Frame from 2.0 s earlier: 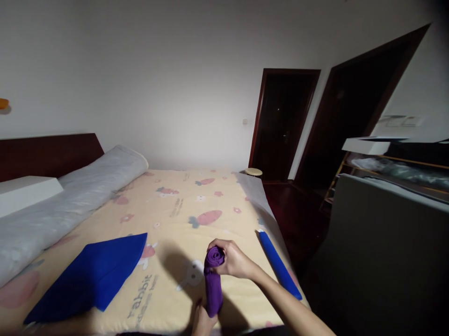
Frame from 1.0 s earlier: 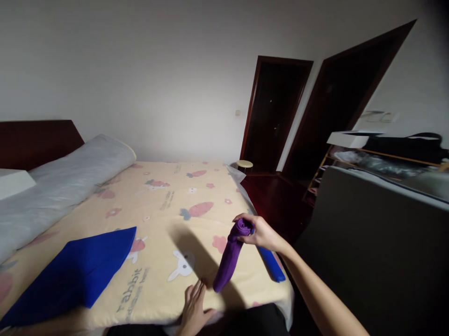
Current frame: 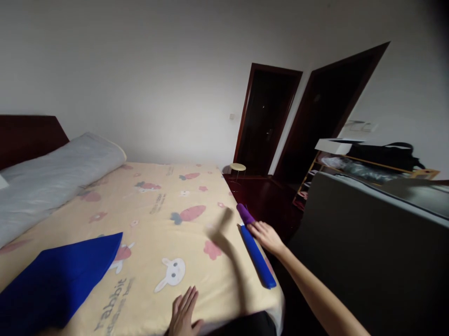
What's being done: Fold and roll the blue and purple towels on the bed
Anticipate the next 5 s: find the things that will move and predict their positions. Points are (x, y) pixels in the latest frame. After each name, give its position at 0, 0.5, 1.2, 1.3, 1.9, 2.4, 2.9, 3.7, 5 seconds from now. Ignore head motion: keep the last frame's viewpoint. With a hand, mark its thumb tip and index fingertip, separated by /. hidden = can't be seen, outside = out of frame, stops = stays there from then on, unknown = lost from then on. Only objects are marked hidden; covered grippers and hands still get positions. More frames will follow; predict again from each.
rolled purple towel: (253, 225) (243, 244) (244, 250) (248, 255) stops
blue towel: (56, 282) (56, 282) (56, 282) (56, 282) (56, 284) (112, 257) (204, 279) (186, 286) (185, 289)
left hand: (194, 321)/(199, 291) (196, 321)/(199, 292) (138, 279)/(141, 273) (115, 284)/(119, 279) (67, 287)/(71, 286) (154, 237)/(155, 240) (191, 250)/(188, 257) (188, 246)/(186, 254) (119, 275)/(125, 270)
right hand: (255, 232)/(248, 227) (259, 278)/(248, 274) (258, 288)/(251, 280) (261, 286)/(254, 280) (268, 283)/(260, 277) (222, 280)/(218, 278) (207, 271)/(207, 251) (208, 250)/(206, 255) (235, 261)/(236, 263)

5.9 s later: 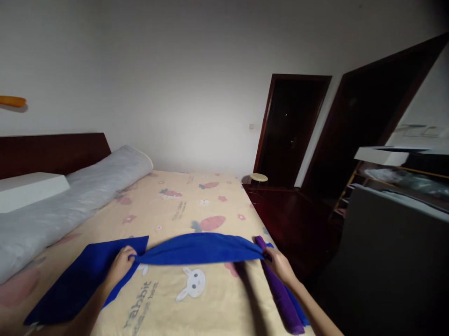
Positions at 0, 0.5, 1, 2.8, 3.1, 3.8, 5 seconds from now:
blue towel: (201, 249) (199, 279) (200, 287) hidden (198, 288) (197, 294) (197, 294)
left hand: (132, 256)/(136, 257) (120, 303)/(124, 301) (164, 286)/(169, 280) unknown
right hand: (265, 258)/(262, 257) (272, 308)/(264, 304) (243, 304)/(238, 301) unknown

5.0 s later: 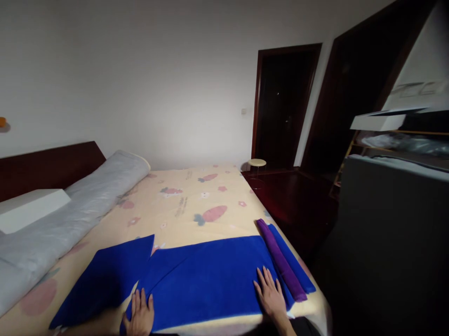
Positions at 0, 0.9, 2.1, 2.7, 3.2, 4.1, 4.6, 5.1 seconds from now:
left hand: (154, 296)/(152, 279) (169, 290)/(166, 276) (140, 281)/(137, 281) (170, 261)/(166, 252) (166, 256)/(164, 248) (152, 259)/(157, 255) (146, 256)/(145, 250) (137, 265)/(140, 258)
right hand: (253, 283)/(257, 269) (259, 282)/(266, 271) (270, 293)/(270, 283) (250, 252)/(253, 244) (250, 250)/(254, 241) (251, 252)/(255, 243) stops

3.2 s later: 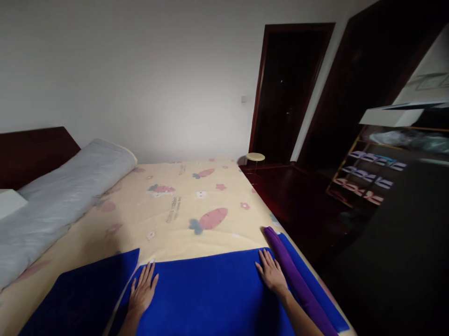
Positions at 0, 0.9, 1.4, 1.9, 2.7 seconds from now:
blue towel: (76, 301) (77, 302) (72, 308) (62, 314) (61, 309)
left hand: (155, 276)/(152, 264) (136, 281)/(142, 273) (128, 279)/(126, 268) (115, 292)/(120, 280) unknown

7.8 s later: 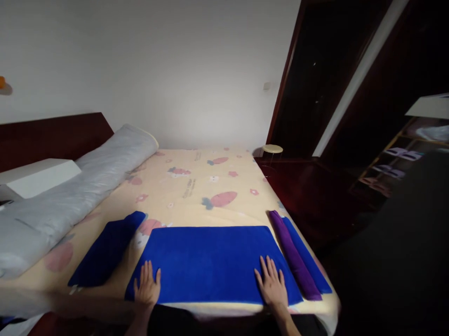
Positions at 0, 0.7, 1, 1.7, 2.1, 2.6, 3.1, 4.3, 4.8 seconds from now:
left hand: (158, 270)/(152, 259) (196, 268)/(201, 252) (206, 279)/(209, 263) (156, 275)/(151, 263) (147, 271)/(147, 263) (207, 258)/(209, 245) (154, 261)/(151, 247) (188, 246)/(190, 235) (177, 236)/(173, 227)
right hand: (255, 271)/(261, 257) (216, 269)/(215, 254) (211, 278)/(211, 261) (261, 280)/(268, 266) (274, 284)/(280, 271) (216, 260)/(215, 246) (262, 257)/(269, 247) (220, 260)/(217, 247) (245, 238)/(249, 229)

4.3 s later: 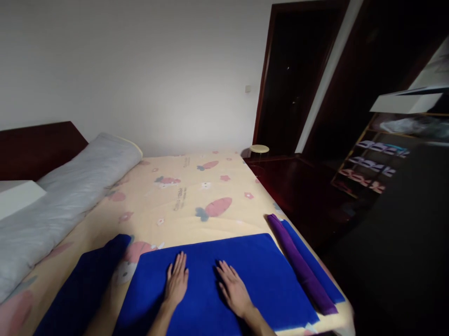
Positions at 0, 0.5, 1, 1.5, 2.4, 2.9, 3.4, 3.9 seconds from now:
left hand: (185, 269)/(186, 255) (170, 258)/(165, 248) (153, 260)/(143, 257) (208, 256)/(210, 243) (156, 259)/(149, 251) (196, 258)/(194, 244) (154, 265)/(144, 258) (205, 272)/(204, 257)
right hand: (222, 282)/(217, 266) (247, 249)/(248, 238) (259, 245)/(267, 236) (212, 257)/(209, 244) (255, 239)/(267, 233) (229, 252)/(230, 239) (260, 243)/(267, 235) (222, 268)/(221, 253)

